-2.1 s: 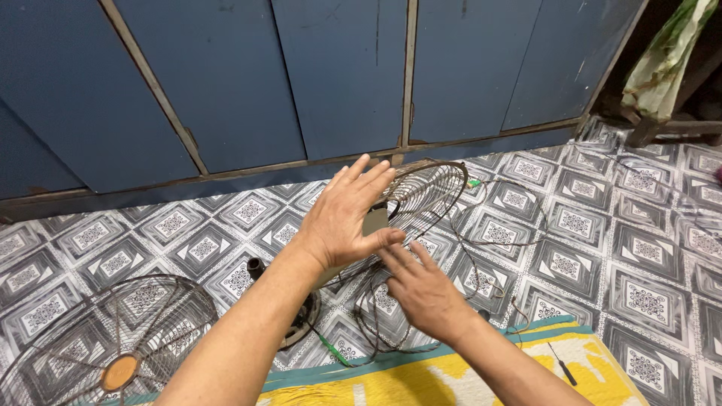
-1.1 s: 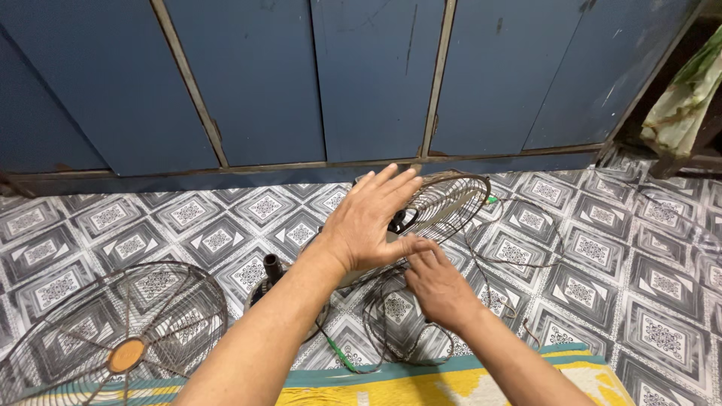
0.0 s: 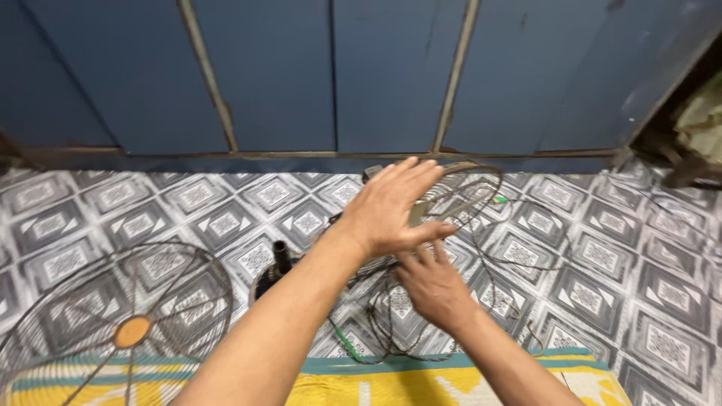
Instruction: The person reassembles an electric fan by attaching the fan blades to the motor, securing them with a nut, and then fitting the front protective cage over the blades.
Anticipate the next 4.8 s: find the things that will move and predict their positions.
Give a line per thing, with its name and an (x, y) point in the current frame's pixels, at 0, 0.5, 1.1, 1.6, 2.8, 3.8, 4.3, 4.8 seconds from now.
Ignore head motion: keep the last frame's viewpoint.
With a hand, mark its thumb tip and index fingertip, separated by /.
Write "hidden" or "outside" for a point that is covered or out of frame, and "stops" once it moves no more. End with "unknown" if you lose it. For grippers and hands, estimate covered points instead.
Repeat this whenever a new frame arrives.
gray fan blade: (415, 219) (382, 262) (374, 265) (381, 260) (387, 235) (407, 232) stops
left hand: (452, 232)/(436, 167) (449, 232)/(431, 169) (424, 225)/(431, 165) (407, 219)/(433, 165) (387, 229)/(425, 174) (386, 232)/(421, 186) (379, 231)/(418, 187) (379, 232)/(417, 183)
right hand: (401, 280)/(402, 268) (430, 260)/(426, 242) (418, 263)/(419, 252) (414, 269)/(418, 261) (416, 274)/(422, 269) (445, 233)/(451, 221) (443, 232)/(450, 220) (426, 246)/(431, 233)

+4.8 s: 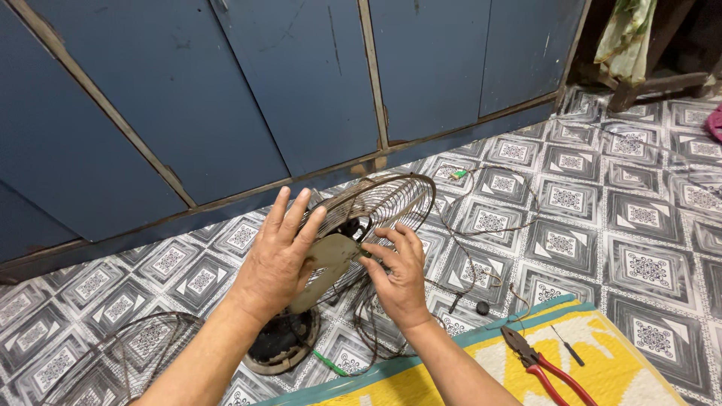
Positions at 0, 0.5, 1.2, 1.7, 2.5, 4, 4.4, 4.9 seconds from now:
electric fan body with rear wire cage: (357, 221) (350, 222) (348, 223) (351, 225) (347, 223) (337, 221) stops
left hand: (310, 264)/(323, 208) (300, 263)/(321, 209) (297, 263)/(318, 212) (299, 260)/(323, 215) (297, 265)/(316, 215) (314, 255)/(324, 205) (296, 246)/(299, 192) (294, 251)/(296, 201)
right hand: (364, 261)/(364, 247) (368, 255)/(368, 242) (366, 241)/(368, 230) (366, 240)/(367, 228) (363, 236)/(365, 222) (354, 219)/(363, 211) (355, 212)/(361, 206) (355, 207)/(361, 201)

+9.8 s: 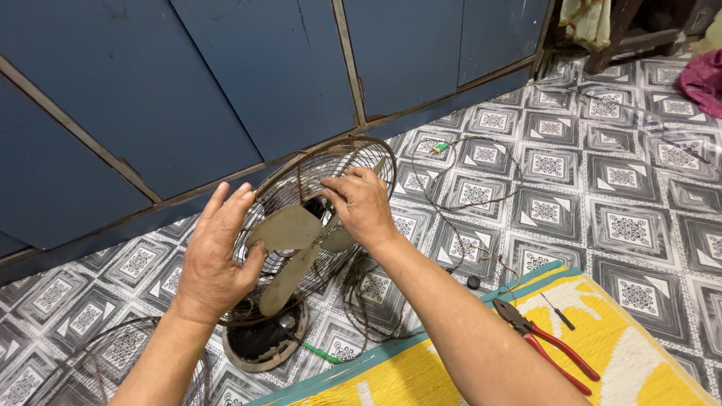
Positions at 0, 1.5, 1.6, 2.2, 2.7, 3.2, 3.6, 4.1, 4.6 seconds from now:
electric fan body with rear wire cage: (312, 208) (312, 207) (314, 208) (294, 208) (296, 211) (296, 212) (295, 219) (288, 221) (289, 217)
left hand: (259, 245)/(251, 191) (255, 246)/(252, 192) (253, 247)/(251, 193) (232, 252)/(217, 192) (250, 234)/(231, 195) (262, 234)/(246, 191) (264, 253)/(251, 195) (269, 261)/(252, 201) (263, 257)/(244, 202)
right hand: (323, 194)/(324, 179) (326, 190)/(322, 175) (325, 191)/(320, 175) (321, 205)/(313, 193) (319, 212)/(310, 201) (326, 217)/(314, 204) (326, 210)/(312, 201) (339, 207)/(325, 197) (321, 211)/(317, 201)

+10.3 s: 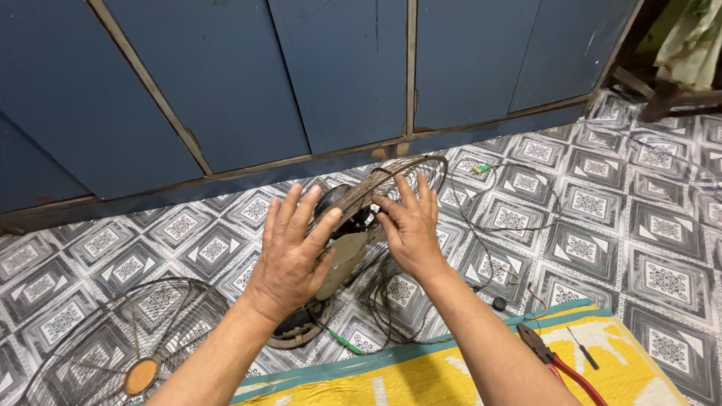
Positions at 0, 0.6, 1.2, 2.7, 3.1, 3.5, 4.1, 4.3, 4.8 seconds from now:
electric fan body with rear wire cage: (351, 211) (352, 211) (351, 212) (362, 217) (368, 220) (370, 222) (367, 216) stops
right hand: (377, 214)/(371, 199) (377, 219)/(374, 197) (372, 226)/(373, 211) (449, 287)/(446, 285) (463, 301)/(460, 300) (482, 322)/(485, 319) (400, 255)/(398, 241) (391, 240)/(379, 227) (390, 238)/(382, 223)

